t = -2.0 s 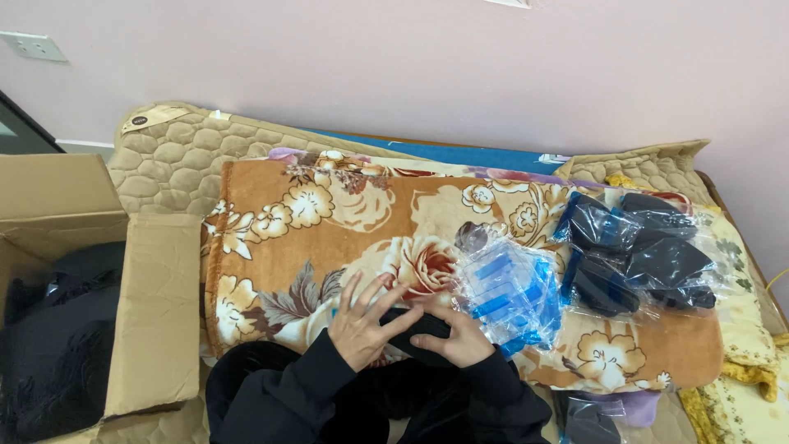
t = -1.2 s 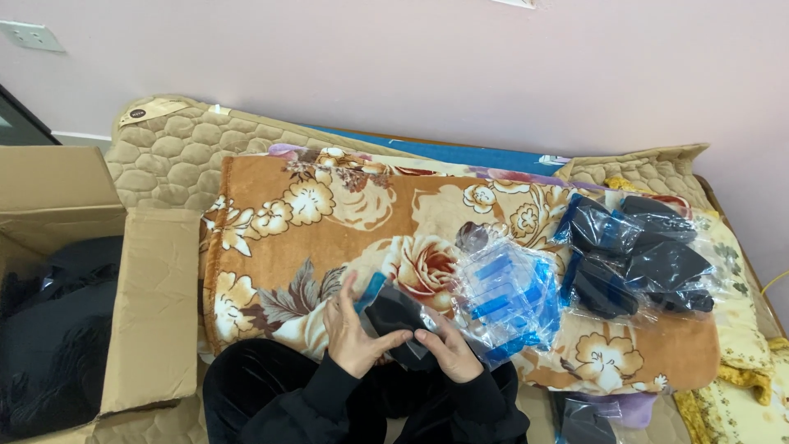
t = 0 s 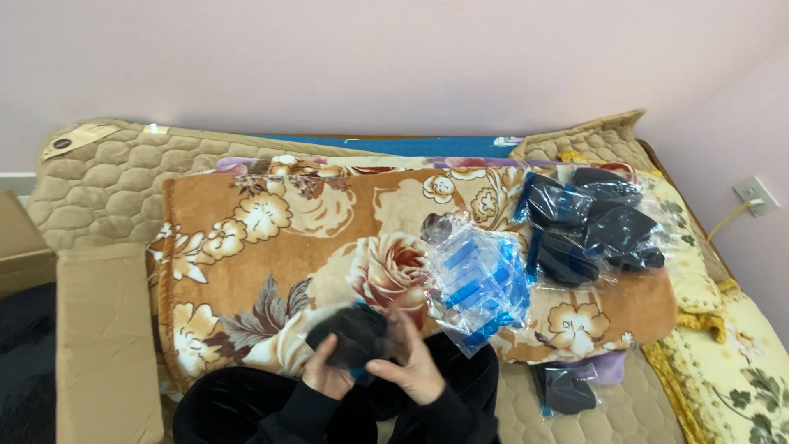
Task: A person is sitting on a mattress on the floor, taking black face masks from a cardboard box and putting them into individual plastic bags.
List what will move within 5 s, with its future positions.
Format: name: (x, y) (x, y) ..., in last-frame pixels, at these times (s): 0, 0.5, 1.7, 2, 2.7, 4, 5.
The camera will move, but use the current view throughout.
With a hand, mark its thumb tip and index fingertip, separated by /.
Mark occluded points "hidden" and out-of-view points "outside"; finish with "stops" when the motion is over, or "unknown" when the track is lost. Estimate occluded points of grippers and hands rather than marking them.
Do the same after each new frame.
black masks in clear plastic bag: (353, 337) (520, 342) hidden hidden hidden hidden hidden
left hand: (334, 335)/(359, 328) (349, 336)/(364, 334) (342, 359)/(354, 357) (275, 423)/(281, 406) (28, 374)/outside outside outside
right hand: (369, 363)/(388, 306) (530, 333)/(544, 321) unknown

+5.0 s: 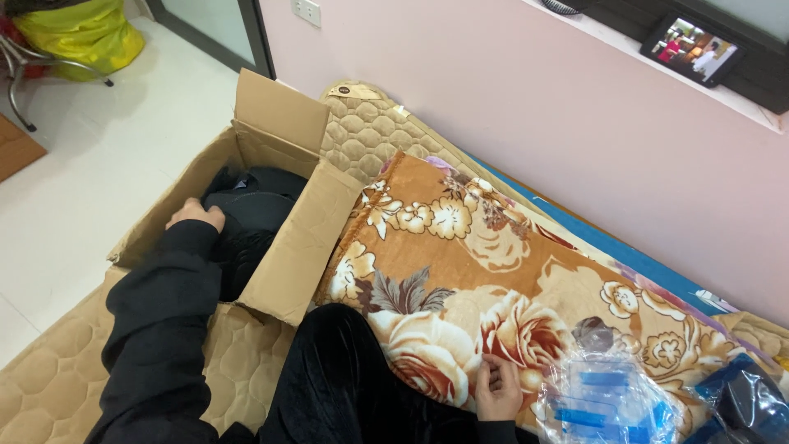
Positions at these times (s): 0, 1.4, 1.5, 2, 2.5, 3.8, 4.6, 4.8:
stack of black face masks: (243, 220) (229, 240) (222, 241) (190, 225) (178, 224) (204, 236) (239, 226) (251, 230)
left hand: (217, 209)/(199, 207) (231, 255)/(210, 233) (218, 245)/(203, 231) (172, 204)/(167, 205) (155, 203)/(127, 209) (182, 221)/(169, 207) (228, 215)/(211, 199) (223, 216)/(216, 207)
right hand: (487, 362)/(485, 357) (486, 361)/(484, 355) (486, 361)/(484, 355) (487, 360)/(484, 354) (486, 361)/(484, 355) (486, 361)/(484, 355) (305, 247)/(283, 252) (267, 239)/(276, 228)

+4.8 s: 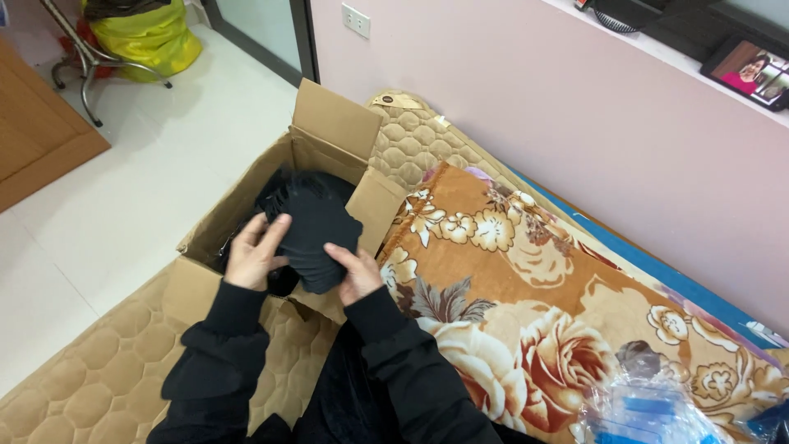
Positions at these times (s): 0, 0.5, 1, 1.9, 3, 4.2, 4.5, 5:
stack of black face masks: (313, 232) (435, 338) (456, 374) (513, 334) (506, 328) (507, 334) (509, 327) (506, 327)
left hand: (287, 218)/(279, 209) (228, 186)/(221, 171) (248, 221)/(247, 210) (492, 338)/(546, 323) (536, 362)/(534, 323) (510, 353)/(522, 350) (513, 337)/(516, 330) (515, 340)/(508, 330)
right hand: (326, 241)/(332, 231) (448, 355)/(454, 323) (471, 394)/(478, 363) (515, 367)/(535, 343) (516, 363)/(533, 341) (527, 355)/(529, 335) (520, 346)/(563, 330) (530, 346)/(562, 333)

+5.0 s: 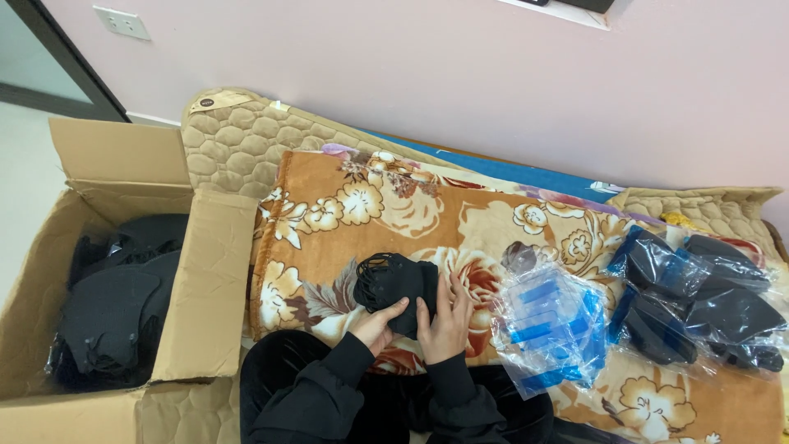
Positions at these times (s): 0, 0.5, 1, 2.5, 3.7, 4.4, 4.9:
stack of black face masks: (397, 290) (399, 290) (354, 283) (380, 290) (382, 290) (365, 287) (369, 288)
left hand: (408, 298)/(405, 289) (412, 308)/(415, 296) (376, 290)/(365, 284) (391, 306)/(391, 299) (396, 310)/(396, 301) (374, 302)/(375, 292) (376, 301)/(377, 291)
right hand: (421, 298)/(441, 273) (432, 300)/(439, 288) (464, 286)/(465, 282) (431, 299)/(431, 279) (412, 301)/(418, 285) (458, 301)/(458, 297) (454, 290)/(459, 285)

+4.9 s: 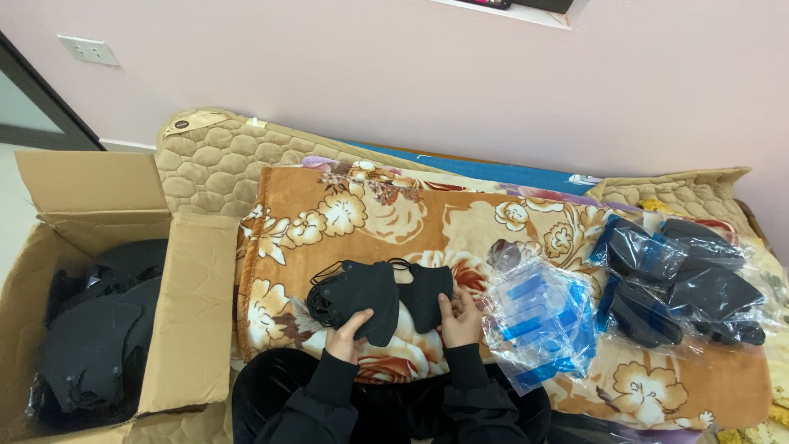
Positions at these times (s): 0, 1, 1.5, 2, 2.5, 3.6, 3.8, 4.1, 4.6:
single black face mask: hidden hidden hidden hidden hidden (378, 296) (393, 362) (422, 290) (424, 294)
left hand: (365, 312)/(365, 302) (373, 316)/(376, 308) (377, 317)/(378, 311) (380, 319)/(379, 309) (382, 322)/(382, 308) (376, 321)/(379, 311) (367, 320)/(368, 305) (378, 315)/(363, 304) (376, 313)/(360, 303)
right hand: (443, 294)/(447, 289) (439, 293)/(450, 277) (435, 298)/(438, 288) (388, 313)/(402, 298) (387, 315)/(396, 314) (399, 318)/(394, 311) (409, 347)/(401, 358) (445, 298)/(440, 295) (444, 293)/(443, 293)

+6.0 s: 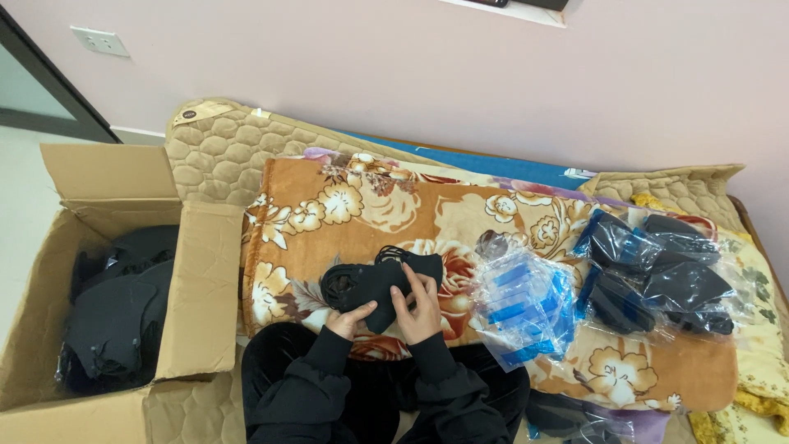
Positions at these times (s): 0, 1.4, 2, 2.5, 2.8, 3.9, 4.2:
stack of black face masks: (366, 292) (343, 284) (349, 287) (350, 289) stops
single black face mask: hidden (406, 289) (419, 281) (417, 281) (417, 279) stops
left hand: (383, 304)/(369, 293) (359, 298)/(354, 290) (361, 295)/(356, 285) (362, 298)/(357, 288) stops
right hand: (397, 289)/(405, 267) (422, 287)/(421, 281) (434, 281)/(441, 276) (429, 284)/(440, 270) (429, 282)/(434, 271) (385, 296)/(394, 272) (384, 297)/(394, 273)

